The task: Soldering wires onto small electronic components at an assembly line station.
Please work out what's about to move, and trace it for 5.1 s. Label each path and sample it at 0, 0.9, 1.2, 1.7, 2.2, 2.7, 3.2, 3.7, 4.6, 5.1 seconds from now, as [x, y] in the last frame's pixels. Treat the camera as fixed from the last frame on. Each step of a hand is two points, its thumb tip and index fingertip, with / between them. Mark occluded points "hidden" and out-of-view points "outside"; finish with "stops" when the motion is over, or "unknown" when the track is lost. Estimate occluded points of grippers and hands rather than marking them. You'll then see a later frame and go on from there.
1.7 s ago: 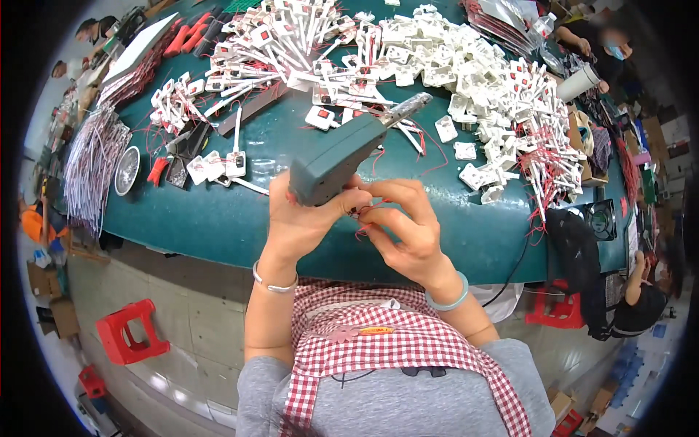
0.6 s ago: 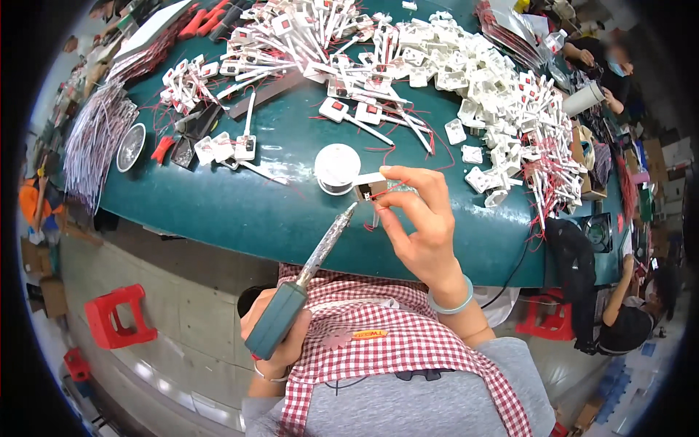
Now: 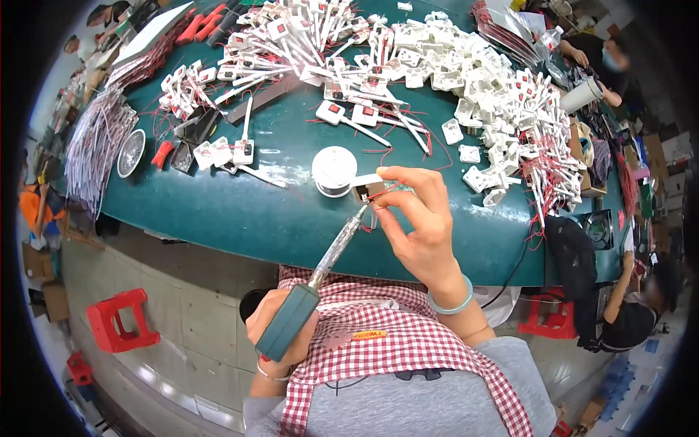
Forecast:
dark green soldering gun: [301, 299] [302, 298] [306, 293] [302, 296] [304, 291] [260, 261] [323, 152] [309, 159] [327, 159] [315, 170]
white switch housing with tube and red wires: [368, 189] [367, 187] [367, 187] [367, 186] [365, 186] [364, 186] [365, 183] [358, 190] [358, 190] [354, 199]
left hand: [315, 308]/[304, 297] [316, 309]/[304, 298] [318, 305]/[307, 295] [316, 307]/[305, 298] [314, 304]/[304, 298] [289, 283]/[272, 260] [346, 182]/[334, 156] [341, 182]/[323, 161] [341, 189]/[332, 173] [334, 200]/[325, 183]
right hand: [381, 211]/[385, 207] [381, 209]/[385, 205] [381, 210]/[384, 206] [380, 210]/[385, 204] [379, 208]/[383, 204] [376, 207]/[381, 203] [378, 204]/[382, 198] [371, 198]/[376, 190] [365, 207]/[367, 201] [362, 214]/[365, 209]

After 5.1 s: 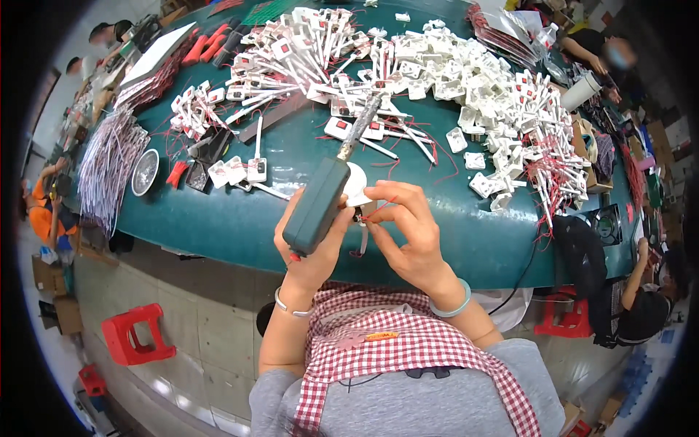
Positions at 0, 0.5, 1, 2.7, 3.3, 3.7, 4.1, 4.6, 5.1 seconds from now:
dark green soldering gun: [327, 186] [282, 295] [299, 311] [299, 306] [285, 315] [268, 278] [305, 187] [341, 179] [330, 181]
left hand: [346, 213]/[337, 197] [304, 301]/[291, 296] [313, 319]/[302, 312] [312, 316]/[302, 311] [305, 324]/[294, 318] [299, 294]/[280, 276] [332, 215]/[321, 199] [354, 206]/[346, 192] [353, 214]/[351, 200]

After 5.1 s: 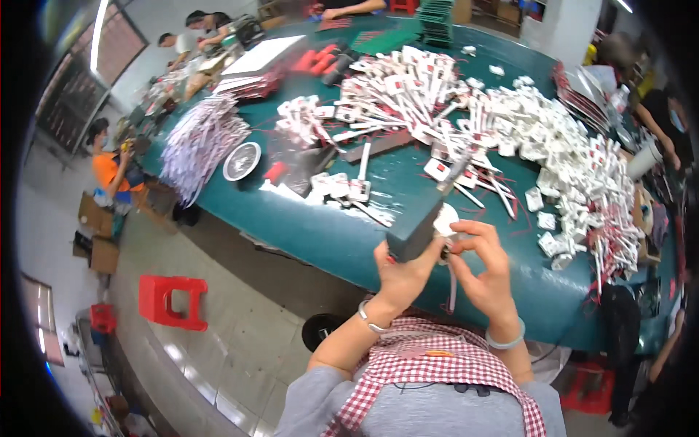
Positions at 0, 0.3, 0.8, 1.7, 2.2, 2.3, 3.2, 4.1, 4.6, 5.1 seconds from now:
dark green soldering gun: [424, 214] [407, 215] [418, 236] [417, 195] [417, 199] [417, 198] [417, 201] [412, 204] [372, 266] [380, 274]
white switch housing with tube and red wires: [450, 247] [442, 249] [453, 256] [468, 237] [456, 251] [457, 248] [461, 239] [457, 235] [453, 238] [452, 238]
left hand: [437, 247]/[438, 235] [436, 239]/[424, 224] [443, 250]/[432, 239] [421, 221]/[412, 211] [421, 223]/[410, 210] [421, 222]/[411, 210] [420, 226]/[411, 211] [417, 228]/[410, 218] [385, 282]/[376, 274] [381, 293]/[377, 282]
right hand: [452, 258]/[457, 252] [449, 245]/[452, 237] [457, 241]/[457, 237] [449, 229]/[453, 227] [456, 228]/[455, 230] [459, 227]/[457, 230] [446, 228]/[449, 223] stops

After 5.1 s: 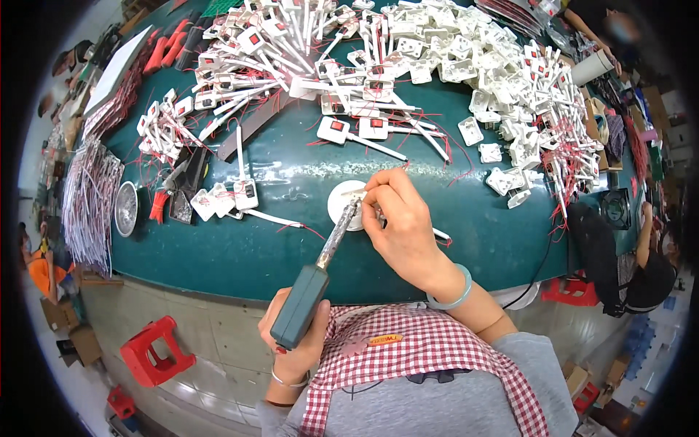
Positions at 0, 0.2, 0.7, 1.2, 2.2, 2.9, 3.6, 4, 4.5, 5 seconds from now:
dark green soldering gun: [311, 284] [314, 284] [314, 286] [297, 292] [312, 283] [296, 240] [325, 187] [320, 185] [326, 182] [328, 179]
left hand: [322, 305]/[312, 296] [323, 303]/[312, 296] [323, 303]/[315, 299] [312, 311]/[301, 304] [321, 303]/[313, 299] [327, 256]/[308, 250] [346, 215]/[329, 206] [340, 213]/[322, 202] [341, 212]/[320, 197] [341, 210]/[321, 196]
right hand: [370, 207]/[374, 203] [369, 206]/[374, 204] [369, 207]/[373, 203] [371, 208]/[374, 202] [370, 209]/[372, 203] [372, 206]/[375, 201] [376, 204]/[381, 187] [388, 209]/[385, 200] [365, 205]/[368, 204] [369, 206]/[372, 201]

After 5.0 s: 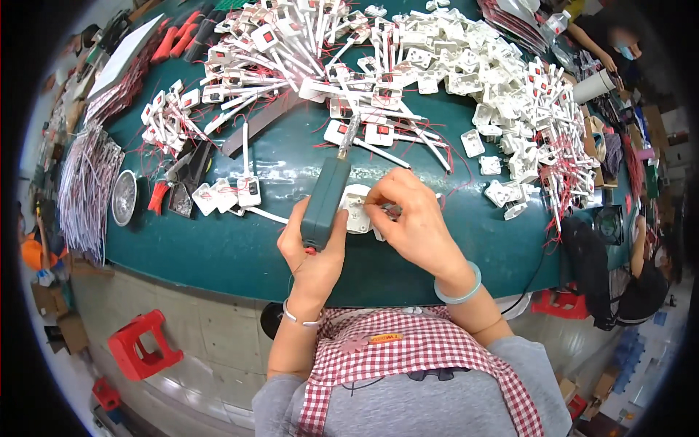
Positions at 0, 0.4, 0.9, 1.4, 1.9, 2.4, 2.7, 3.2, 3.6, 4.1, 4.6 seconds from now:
dark green soldering gun: [331, 182] [313, 205] [310, 285] [314, 289] [312, 290] [312, 287] [313, 288] [308, 289] [312, 284] [299, 292] [312, 282]
white switch housing with tube and red wires: [387, 221] [382, 212] stops
left hand: [342, 213]/[324, 199] [332, 229]/[318, 223] [329, 301]/[317, 297] [331, 306]/[318, 304] [329, 307]/[317, 304] [328, 308]/[316, 305] [328, 308]/[317, 306] [321, 310]/[312, 307] [324, 304]/[314, 303] [317, 310]/[306, 305] [324, 305]/[312, 301]

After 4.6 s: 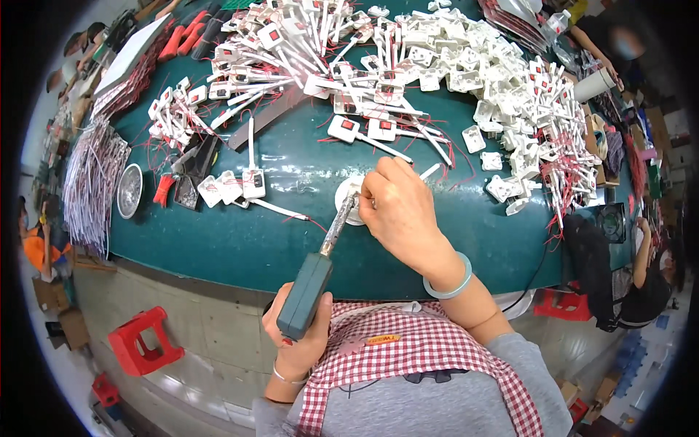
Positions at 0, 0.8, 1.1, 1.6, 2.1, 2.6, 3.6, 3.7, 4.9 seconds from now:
dark green soldering gun: [315, 273] [290, 290] [283, 287] [243, 294] [229, 299] [195, 303] [223, 287] [222, 286] [247, 270]
white switch housing with tube and red wires: [388, 202] [386, 202] [387, 201] [384, 200] [380, 198] [258, 161] stops
left hand: [326, 297]/[314, 292] [314, 306]/[299, 300] [307, 306]/[289, 294] [275, 304]/[257, 292] [261, 308]/[243, 296] [227, 301]/[208, 295] [260, 287]/[242, 276] [258, 287]/[240, 276] [281, 278]/[262, 264]
right hand: [369, 199]/[373, 196] [367, 201]/[371, 196] [368, 200]/[372, 195] [367, 196]/[372, 193] [354, 213]/[357, 177] [273, 181]/[256, 139] [357, 196]/[352, 181] [356, 196]/[352, 182] [446, 190]/[448, 182]

